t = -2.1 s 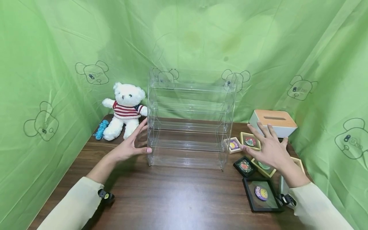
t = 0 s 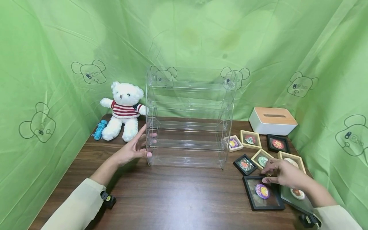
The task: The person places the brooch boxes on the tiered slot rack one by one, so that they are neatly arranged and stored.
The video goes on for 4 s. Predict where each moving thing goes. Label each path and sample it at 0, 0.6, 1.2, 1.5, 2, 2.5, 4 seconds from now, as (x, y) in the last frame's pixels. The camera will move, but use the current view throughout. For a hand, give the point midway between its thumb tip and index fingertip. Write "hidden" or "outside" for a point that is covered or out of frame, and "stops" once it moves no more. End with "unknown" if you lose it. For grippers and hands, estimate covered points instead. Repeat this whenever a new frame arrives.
large black brooch box with purple badge: (263, 192) (263, 191) (263, 187) (260, 183) (259, 174) (261, 141) (224, 50)
right hand: (262, 180) (263, 181) (268, 176) (268, 173) (269, 163) (279, 134) (242, 40)

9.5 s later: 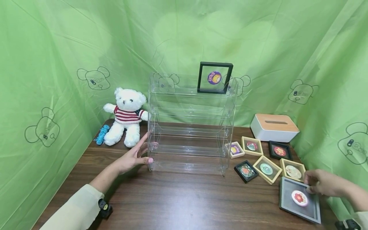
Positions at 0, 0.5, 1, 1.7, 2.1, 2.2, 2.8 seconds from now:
large gray brooch box with red flower badge: (296, 194) (294, 191) (279, 171) (265, 137) (250, 125) (244, 119) (210, 85)

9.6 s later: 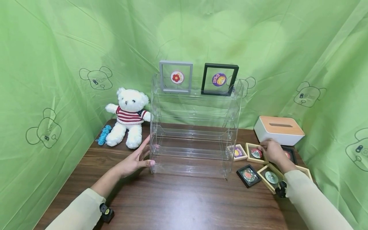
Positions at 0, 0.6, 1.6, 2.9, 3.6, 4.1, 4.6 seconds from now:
small yellow brooch box with red badge: (256, 153) (258, 153) (267, 125) (215, 100) (215, 107) stops
right hand: (261, 148) (264, 147) (280, 119) (223, 92) (222, 98) (226, 97) (246, 110)

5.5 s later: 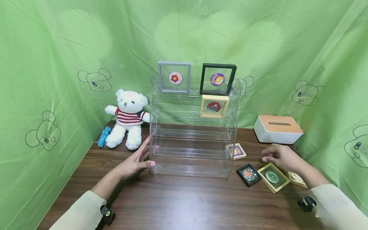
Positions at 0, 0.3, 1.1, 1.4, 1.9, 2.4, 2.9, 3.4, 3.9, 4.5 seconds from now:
small yellow brooch box with green badge: (273, 177) (273, 177) (273, 175) (273, 173) (271, 163) (266, 143) (252, 129) (217, 118) (182, 103) (172, 105)
right hand: (263, 158) (269, 168) (271, 167) (273, 163) (277, 154) (277, 136) (264, 121) (227, 109) (189, 94) (177, 96)

